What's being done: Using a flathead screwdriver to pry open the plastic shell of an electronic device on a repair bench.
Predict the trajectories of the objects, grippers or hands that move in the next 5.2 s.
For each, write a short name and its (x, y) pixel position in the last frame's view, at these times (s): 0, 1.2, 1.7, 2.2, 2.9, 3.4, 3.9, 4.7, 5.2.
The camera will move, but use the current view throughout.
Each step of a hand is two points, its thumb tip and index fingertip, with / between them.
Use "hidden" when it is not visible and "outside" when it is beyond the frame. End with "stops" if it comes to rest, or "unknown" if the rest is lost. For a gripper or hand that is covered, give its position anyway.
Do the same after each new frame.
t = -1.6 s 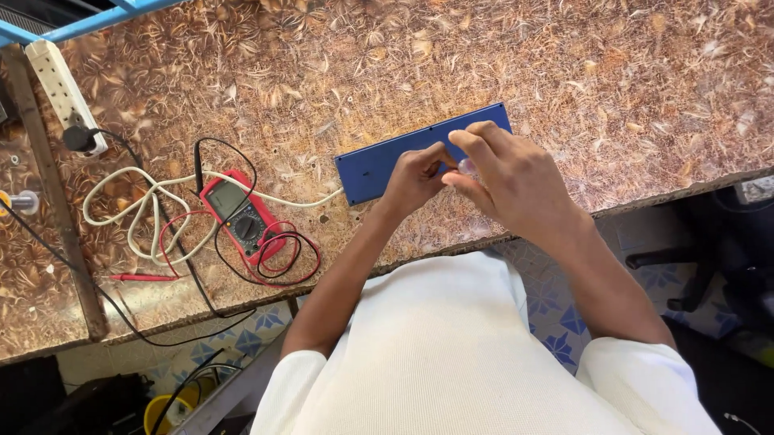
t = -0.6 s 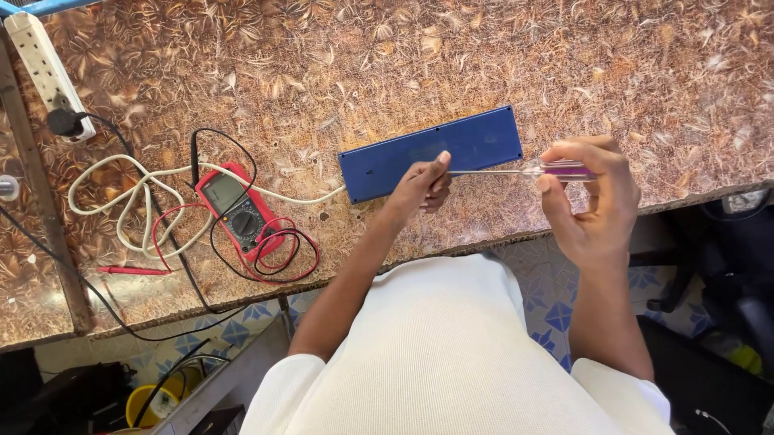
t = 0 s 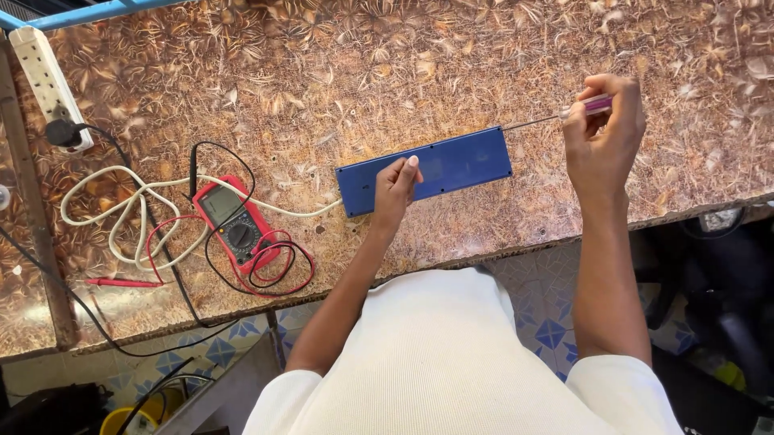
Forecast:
purple-handled screwdriver: (559, 116) (535, 116) (537, 115) (542, 106) (544, 111) (551, 110) (550, 90) (565, 143) (550, 164)
right hand: (583, 110)/(589, 87) (552, 104)/(565, 123) (563, 105)/(561, 115) (547, 104)/(557, 93) (549, 112)/(549, 98) (565, 99)/(554, 72) (553, 102)/(561, 64) (586, 133)/(585, 127) (556, 164)/(575, 155)

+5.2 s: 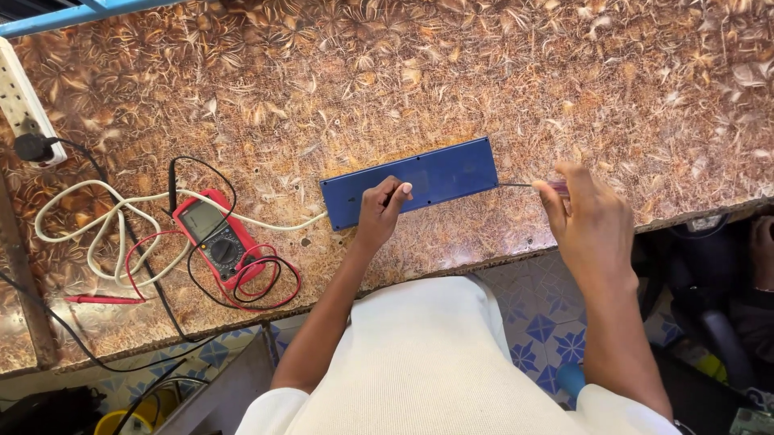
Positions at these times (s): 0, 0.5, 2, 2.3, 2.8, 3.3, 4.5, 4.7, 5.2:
purple-handled screwdriver: (535, 185) (546, 184) (517, 189) (540, 191) (545, 184) (538, 183) (548, 190) (548, 189) (558, 224)
left hand: (408, 186)/(411, 202) (409, 186)/(411, 202) (408, 187)/(411, 203) (407, 188)/(411, 204) (407, 186)/(410, 201) (408, 185)/(410, 199) (410, 184)/(411, 198) (410, 184)/(411, 197) (380, 195)/(387, 204)
right hand: (541, 186)/(559, 177) (553, 198)/(562, 168) (562, 206)/(528, 187) (554, 187)/(575, 191) (564, 176)/(582, 191) (569, 194)/(566, 193) (567, 195)/(559, 179) (575, 199)/(567, 191) (582, 217)/(572, 212)

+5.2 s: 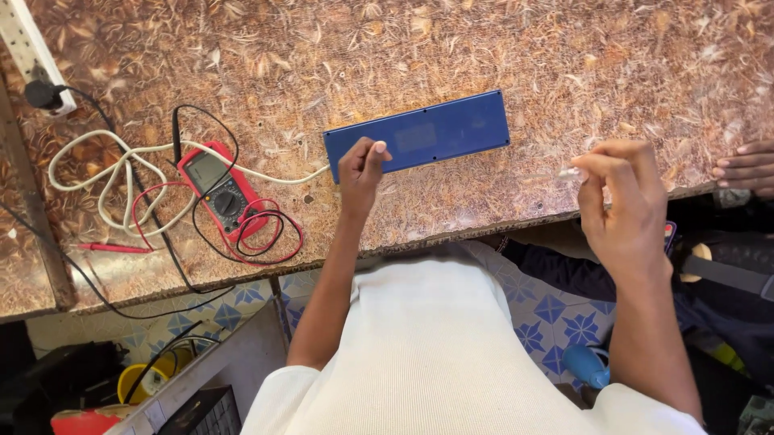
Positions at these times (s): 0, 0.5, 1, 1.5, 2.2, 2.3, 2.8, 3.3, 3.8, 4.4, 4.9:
purple-handled screwdriver: (566, 174) (483, 155) (476, 154) (451, 179) (434, 208) (415, 194) (292, 102) (295, 108) (295, 118) (277, 128) (304, 116)
left hand: (383, 148)/(389, 159) (357, 186)/(319, 142) (350, 195)/(326, 138) (352, 191)/(331, 130) (359, 192)/(332, 135) (359, 191)/(333, 134) (355, 190)/(327, 135) stops
right hand: (592, 167)/(582, 160) (515, 153)/(492, 147) (514, 146)/(484, 148) (481, 162)/(466, 163) (384, 152)/(370, 122) (376, 135)/(346, 110) (303, 79)/(265, 75) (307, 89)/(269, 92) (291, 104)/(282, 94) (300, 112)/(284, 123) (313, 105)/(303, 112)

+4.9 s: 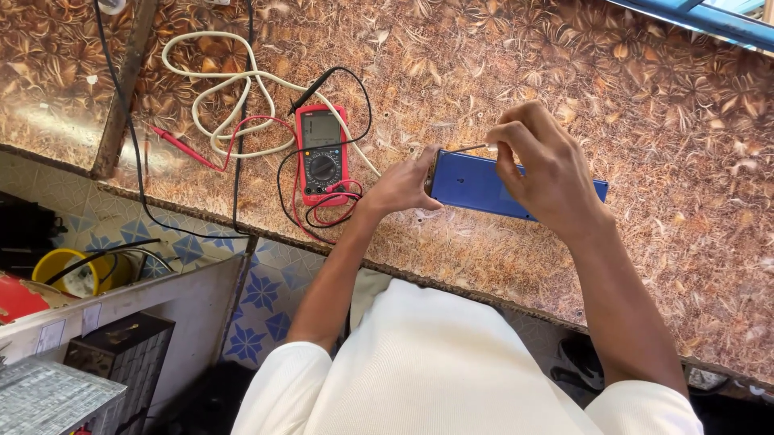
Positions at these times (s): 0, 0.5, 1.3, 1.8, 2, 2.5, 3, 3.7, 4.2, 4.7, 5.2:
purple-handled screwdriver: (487, 146) (503, 167) (476, 193) (463, 200) (444, 202) (445, 205) (447, 203) (503, 215) (663, 267) (676, 277) (686, 252)
left hand: (436, 213)/(439, 152) (446, 187)/(441, 168) (407, 182)/(417, 171) (427, 192)/(435, 182) (441, 203)/(452, 190) (457, 207)/(456, 200) (461, 207)/(460, 193) (415, 178)/(441, 193) (466, 191)/(469, 209) (506, 220)/(506, 152) (497, 223)/(509, 162)
right hand: (502, 143)/(490, 143) (533, 166)/(516, 162) (494, 192)/(477, 192) (478, 201)/(464, 203) (464, 210)/(449, 210) (445, 223)/(428, 182) (458, 211)/(436, 185) (525, 222)/(514, 208) (717, 286)/(751, 278) (717, 293)/(743, 288) (722, 277)/(749, 273)

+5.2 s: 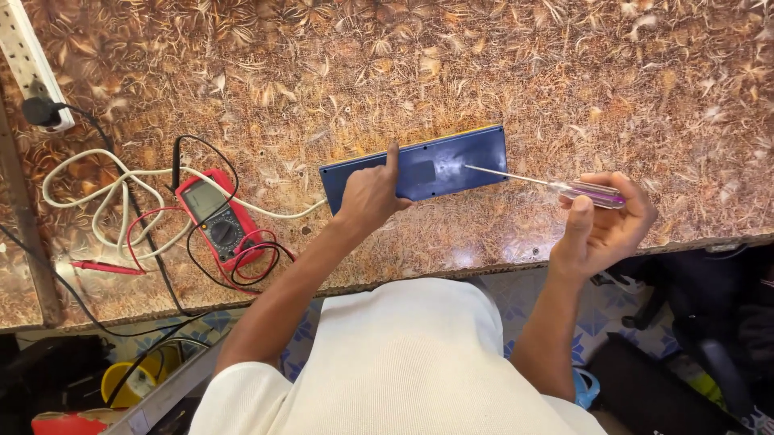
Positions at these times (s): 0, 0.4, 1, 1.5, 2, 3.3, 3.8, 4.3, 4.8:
purple-handled screwdriver: (550, 185) (574, 172) (588, 176) (577, 175) (594, 185) (595, 223) (546, 227) (582, 181) (553, 157)
left hand: (414, 206)/(395, 144) (416, 214)/(401, 153) (416, 212)/(400, 151) (412, 214)/(401, 152) (416, 213)/(400, 151) (434, 181)/(426, 145) (423, 199)/(418, 229) (299, 198)/(321, 196) (335, 202)/(332, 188)
right hand: (589, 199)/(616, 183) (611, 190)/(640, 177) (620, 189)/(642, 179) (600, 190)/(619, 168) (626, 208)/(644, 194) (654, 247)/(679, 239) (597, 235)/(622, 227) (593, 213)/(599, 216) (547, 200)/(560, 183)

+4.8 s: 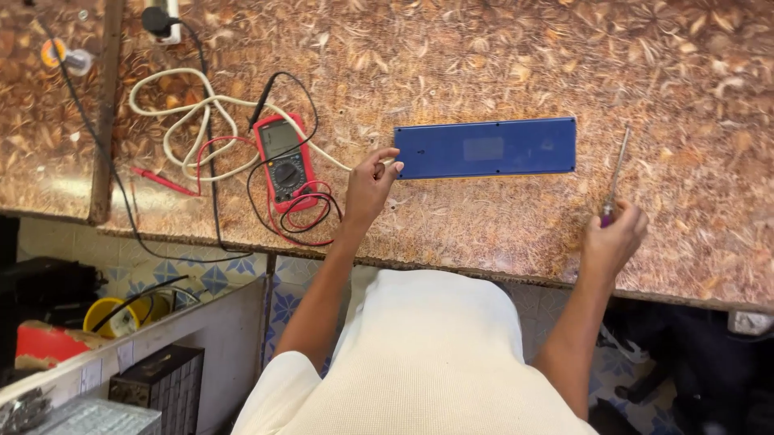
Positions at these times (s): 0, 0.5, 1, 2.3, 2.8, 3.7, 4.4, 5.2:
blue power strip back cover: (486, 149) (486, 149) (483, 147) (462, 165) (452, 162) (505, 108) (504, 96) (508, 93)
yellow power strip body with white cord: hidden hidden hidden (434, 195) (455, 194) (463, 169) (472, 170) (480, 173)
left hand: (402, 165)/(400, 153) (390, 163)/(396, 149) (394, 164)/(397, 158) (392, 193)/(384, 132) (427, 195)/(400, 138) (401, 185)/(397, 176) (410, 192)/(390, 197) (401, 181)/(388, 191)
right hand: (598, 220)/(615, 206) (458, 185)/(476, 124) (423, 185)/(414, 128) (427, 203)/(407, 136) (424, 204)/(400, 137) (456, 135)/(442, 82) (446, 132)/(438, 77) (545, 159)/(554, 140)

